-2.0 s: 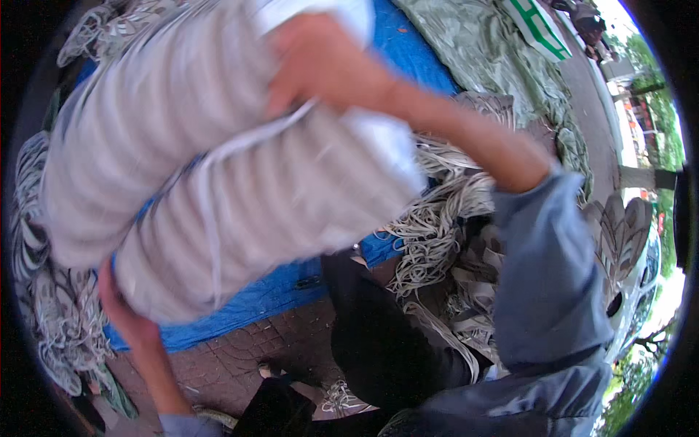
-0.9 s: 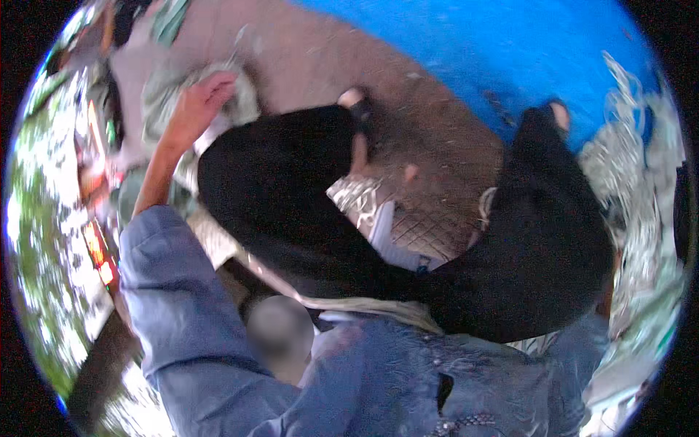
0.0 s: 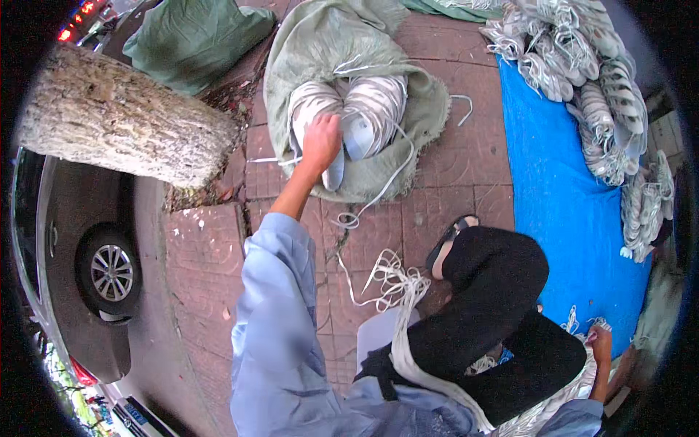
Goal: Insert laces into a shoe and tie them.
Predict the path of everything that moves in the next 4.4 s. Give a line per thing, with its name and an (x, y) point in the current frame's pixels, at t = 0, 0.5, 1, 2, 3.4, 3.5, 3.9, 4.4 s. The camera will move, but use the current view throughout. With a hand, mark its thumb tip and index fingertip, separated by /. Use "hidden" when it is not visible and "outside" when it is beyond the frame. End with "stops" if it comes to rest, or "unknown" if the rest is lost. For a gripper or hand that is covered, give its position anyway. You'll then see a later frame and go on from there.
pale green woven sack: (349, 76) (349, 76) (349, 76) (349, 159) (403, 353) (403, 353) (305, 144) (403, 128)
tied bundle of beige shoe uppers: (347, 118) (341, 123) (328, 180) (321, 270) (374, 185) (385, 201) (322, 325) (228, 308)
left hand: (340, 134)/(335, 121) (337, 109)/(334, 111) (325, 182)/(321, 174) (292, 261)/(309, 257) (303, 78)/(307, 84) (316, 99)/(331, 99) (190, 410)/(213, 390) outside
right hand: (591, 340)/(591, 332) (580, 333)/(578, 328) (562, 309)/(560, 302) (410, 197)/(401, 186) (522, 165)/(504, 112) (497, 135)/(470, 69) (333, 137)/(309, 102) (490, 53)/(489, 54)

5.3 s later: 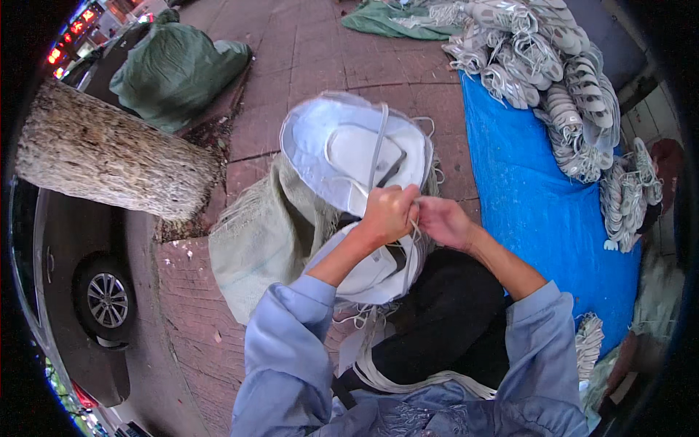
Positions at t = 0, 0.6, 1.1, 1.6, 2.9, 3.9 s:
pale green woven sack: (268, 235) (268, 235) (338, 200) (272, 223) (270, 169) (270, 169)
tied bundle of beige shoe uppers: (360, 197) (405, 223) (522, 153) (632, 231) (553, 293) (559, 294)
left hand: (414, 205)/(415, 201) (240, 234)/(233, 201) (210, 205)/(211, 200) (90, 204)/(90, 209) (540, 299)/(538, 300) (542, 309)/(537, 311)
right hand: (429, 208)/(405, 208) (420, 200)/(415, 179) (597, 143)/(589, 129) (669, 219)/(672, 213) (560, 310)/(560, 306) (543, 313)/(545, 311)

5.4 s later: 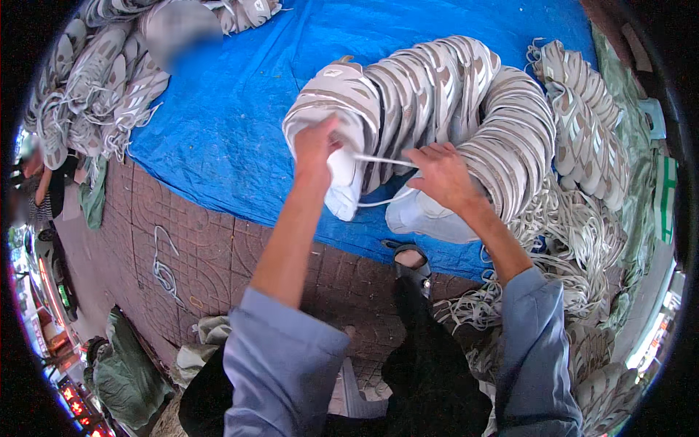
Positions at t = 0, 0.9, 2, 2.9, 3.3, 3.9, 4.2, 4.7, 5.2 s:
single beige and white sneaker upper: (328, 104) hidden (347, 395) (331, 392) (331, 392) (331, 392) (331, 392) (328, 374) (334, 356)
flat white shoelace: hidden hidden hidden (337, 431) outside (332, 433) outside (354, 436) (391, 419)

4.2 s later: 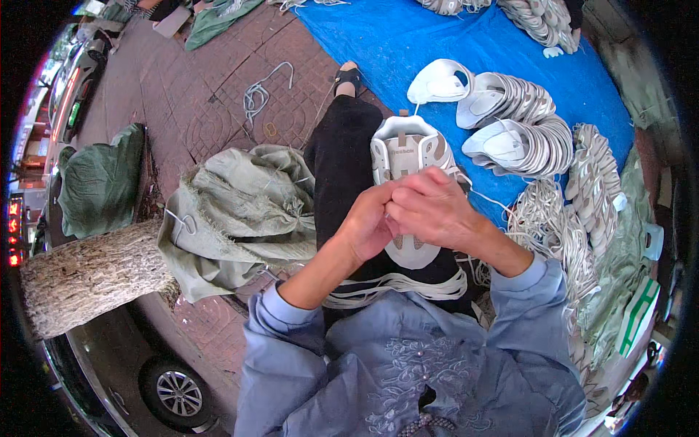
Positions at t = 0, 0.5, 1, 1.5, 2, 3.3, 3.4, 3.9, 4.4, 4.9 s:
flat white shoelace: (481, 197) (461, 181) (474, 198) (476, 202) (478, 205) (485, 197) (485, 197) (487, 200) (476, 199) (477, 200)
left hand: (402, 186)/(423, 189) (420, 276)/(424, 241) (423, 265)/(430, 235) (425, 265)/(431, 236) (423, 264)/(428, 236) (416, 265)/(423, 238) (415, 265)/(423, 238) (420, 263)/(428, 236) stops
right hand: (405, 220)/(403, 212) (481, 195)/(477, 191) (429, 212)/(428, 207) (427, 210)/(430, 208) (426, 212)/(429, 208) (418, 207)/(421, 206) (417, 207)/(419, 206) (419, 202)/(418, 202) (420, 200)/(419, 200) (425, 198)/(422, 197)

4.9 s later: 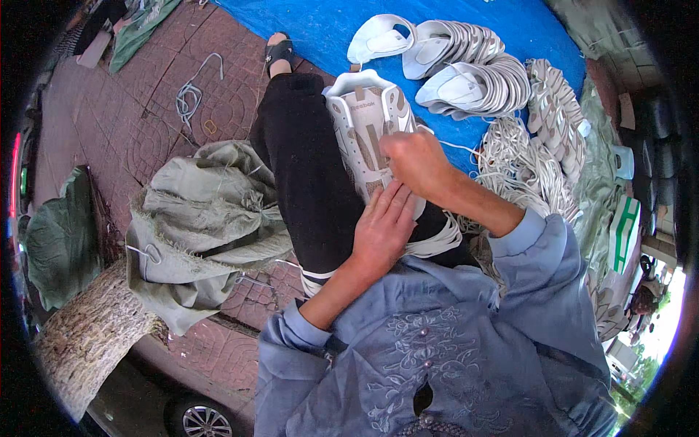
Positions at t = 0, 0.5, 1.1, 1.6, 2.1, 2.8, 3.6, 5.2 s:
single beige and white sneaker upper: (371, 142) (375, 144) (376, 140) (377, 144) (380, 144) (381, 150) stops
flat white shoelace: (453, 145) (456, 144) (489, 149) (487, 147) (485, 144) (358, 182) (362, 173) (363, 147)
left hand: (409, 227)/(412, 195) (383, 202)/(388, 180) (347, 165)/(345, 165) (347, 169)/(347, 166) (354, 173)/(348, 174) (351, 177)/(345, 182) (80, 217)/(80, 201) (48, 292)/(49, 282)
right hand: (395, 155)/(392, 155) (389, 161)/(384, 161) (370, 162)/(368, 158) (368, 162)/(368, 157) (371, 168)/(369, 153) (365, 184)/(362, 168) (428, 181)/(421, 155) unknown

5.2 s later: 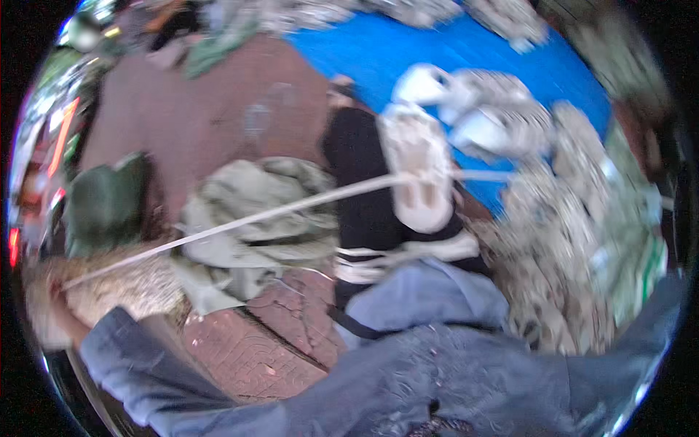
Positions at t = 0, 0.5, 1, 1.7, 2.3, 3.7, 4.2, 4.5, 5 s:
flat white shoelace: (404, 177) (384, 180) (497, 199) (424, 180) (416, 188) (423, 191) (425, 188) (417, 192) (416, 193)
left hand: (78, 219)/(82, 212) (36, 288)/(37, 287) (60, 284)/(57, 279) (319, 165)/(324, 156) (401, 191)/(401, 191) (410, 190)/(410, 184) (412, 189)/(416, 168) (407, 191)/(406, 174) (404, 199)/(395, 196)

